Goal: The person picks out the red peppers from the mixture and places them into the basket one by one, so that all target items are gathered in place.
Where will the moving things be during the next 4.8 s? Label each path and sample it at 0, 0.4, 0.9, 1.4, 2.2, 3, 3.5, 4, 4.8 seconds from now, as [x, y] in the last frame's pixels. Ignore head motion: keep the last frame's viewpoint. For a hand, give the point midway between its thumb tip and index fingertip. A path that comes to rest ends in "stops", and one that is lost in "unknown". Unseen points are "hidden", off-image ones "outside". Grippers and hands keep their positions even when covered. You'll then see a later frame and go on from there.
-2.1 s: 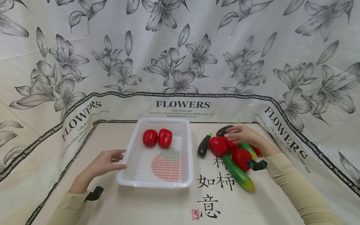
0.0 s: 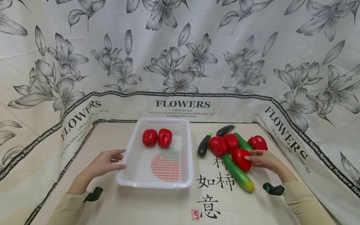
red bell pepper: [241, 159] [240, 159] [240, 160] [240, 160] [241, 160] [243, 161] [247, 160] [249, 157] [245, 150]
right hand: [252, 155] [251, 156] [249, 156] [249, 155] [249, 156] [252, 157] [256, 156] [258, 153] [253, 144]

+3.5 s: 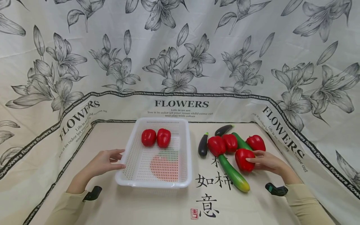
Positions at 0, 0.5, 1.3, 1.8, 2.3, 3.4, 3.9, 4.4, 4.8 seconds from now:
red bell pepper: [245, 159] [247, 156] [244, 149] [235, 145] [226, 142] [205, 137] [192, 135] [181, 134] [173, 134]
right hand: [254, 156] [256, 152] [251, 144] [243, 140] [233, 137] [212, 132] [200, 131] [189, 129] [181, 130]

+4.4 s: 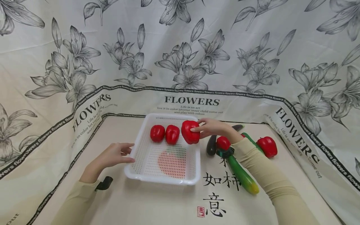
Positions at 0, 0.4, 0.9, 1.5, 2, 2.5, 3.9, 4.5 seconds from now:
red bell pepper: [191, 132] [183, 132] [173, 134] [166, 138] [162, 142] [159, 145] [154, 149] [155, 148]
right hand: [199, 127] [191, 128] [181, 130] [172, 136] [169, 139] [165, 142] [162, 147] [165, 146]

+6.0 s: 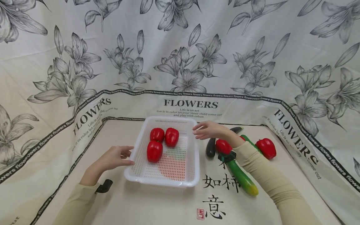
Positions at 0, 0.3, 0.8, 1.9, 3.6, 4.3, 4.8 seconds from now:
right hand: [199, 131] [209, 131] [226, 130] [260, 134] unknown

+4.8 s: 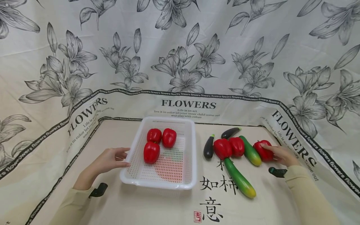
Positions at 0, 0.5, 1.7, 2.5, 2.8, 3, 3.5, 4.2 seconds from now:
red bell pepper: [263, 151] [263, 151] [268, 152] [269, 151] [266, 149] [264, 149] [257, 147] [242, 144]
right hand: [272, 146] [270, 146] [275, 146] [277, 145] [273, 143] [270, 143] [263, 140] [248, 137]

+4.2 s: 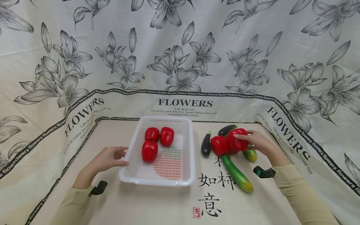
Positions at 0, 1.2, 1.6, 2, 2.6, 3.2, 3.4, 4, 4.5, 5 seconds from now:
red bell pepper: [238, 140] [213, 133] [204, 131] [194, 131] [183, 133] [173, 136] [171, 138] [167, 144] [166, 148] [164, 152]
right hand: [244, 134] [219, 127] [209, 125] [199, 125] [187, 128] [176, 133] [175, 135] [171, 139] [169, 141] [170, 145]

